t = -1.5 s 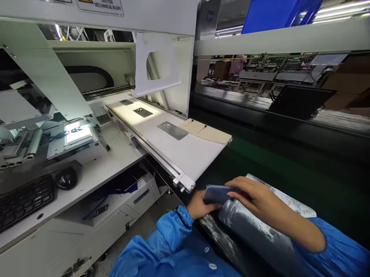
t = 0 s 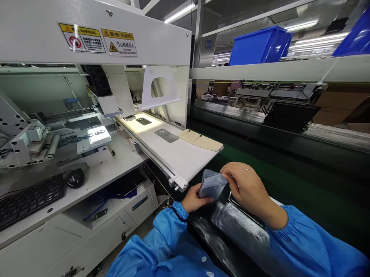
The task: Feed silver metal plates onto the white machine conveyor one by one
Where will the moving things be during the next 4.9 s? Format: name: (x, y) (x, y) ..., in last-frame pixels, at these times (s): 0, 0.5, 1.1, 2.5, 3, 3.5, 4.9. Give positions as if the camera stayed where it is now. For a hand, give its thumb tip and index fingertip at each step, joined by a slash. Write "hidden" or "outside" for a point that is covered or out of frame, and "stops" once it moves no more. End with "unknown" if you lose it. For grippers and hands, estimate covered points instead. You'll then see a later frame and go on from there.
stack of silver metal plates: (210, 188) (210, 188) (212, 186) (209, 197) (212, 191) (229, 222) (205, 201)
clear plastic wrapper: (213, 185) (215, 181) (224, 171) hidden hidden hidden hidden
left hand: (216, 201)/(213, 188) (214, 194)/(214, 189) (217, 200)/(213, 187) (216, 206)/(218, 201) (217, 197)/(220, 200) (223, 228)/(236, 217) (204, 193)/(213, 200)
right hand: (226, 173)/(221, 177) (216, 182)/(219, 180) (229, 164)/(227, 161) unknown

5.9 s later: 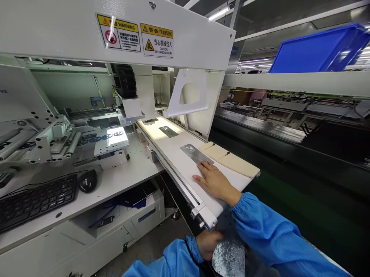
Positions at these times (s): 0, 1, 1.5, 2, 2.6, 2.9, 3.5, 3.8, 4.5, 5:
stack of silver metal plates: (229, 250) (239, 252) (243, 253) (235, 234) outside outside (238, 243) (241, 250) (263, 271) (249, 261)
silver metal plate: hidden hidden hidden hidden hidden hidden hidden hidden (272, 276) (270, 261)

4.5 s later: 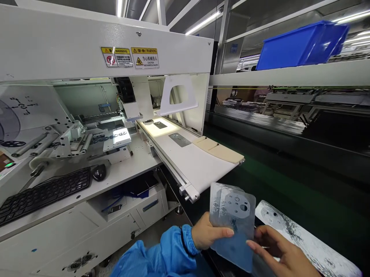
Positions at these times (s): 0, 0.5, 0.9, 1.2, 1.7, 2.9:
stack of silver metal plates: (231, 226) (219, 218) (222, 216) (219, 221) stops
silver metal plate: (237, 229) (237, 220) (247, 213) (224, 173) (198, 156) (195, 151)
left hand: (234, 233)/(237, 218) (228, 219)/(229, 207) (216, 211)/(226, 213) (213, 217)/(228, 228) (213, 217)/(223, 228) (213, 218)/(223, 227)
right hand: (246, 238)/(249, 243) (253, 232)/(255, 216) (248, 237)/(255, 218) (226, 189)/(229, 178) (199, 167)/(202, 157) (190, 167)/(196, 158)

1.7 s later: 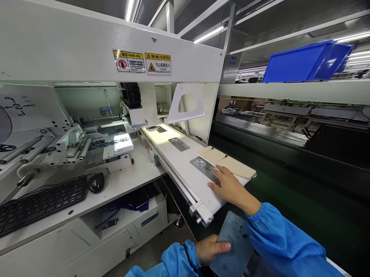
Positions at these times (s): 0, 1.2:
right hand: (209, 182)/(211, 170) (199, 182)/(204, 170)

